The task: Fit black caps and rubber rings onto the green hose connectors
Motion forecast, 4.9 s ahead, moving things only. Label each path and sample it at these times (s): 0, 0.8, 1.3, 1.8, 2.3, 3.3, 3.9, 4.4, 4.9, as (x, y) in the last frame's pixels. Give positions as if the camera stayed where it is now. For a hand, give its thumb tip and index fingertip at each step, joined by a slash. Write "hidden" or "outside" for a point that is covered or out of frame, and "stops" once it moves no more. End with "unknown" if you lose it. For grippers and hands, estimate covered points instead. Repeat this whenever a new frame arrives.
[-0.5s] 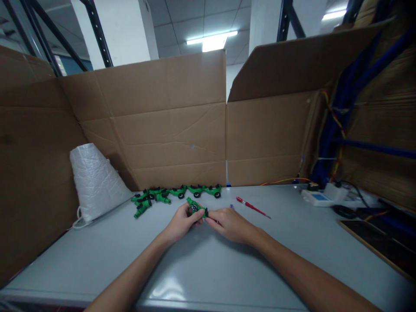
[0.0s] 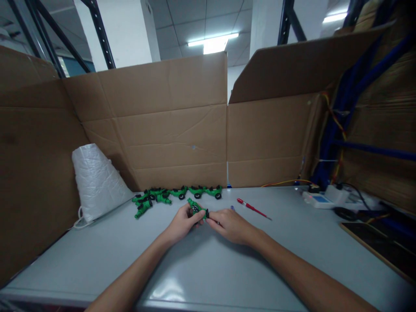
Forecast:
right hand: (208, 221)/(209, 227) (209, 222)/(210, 227) (209, 222)/(209, 227) (209, 222)/(209, 227) (209, 222)/(209, 227) (209, 223)/(208, 227) (209, 222)/(209, 225) (208, 222)/(210, 220) (208, 222)/(207, 217)

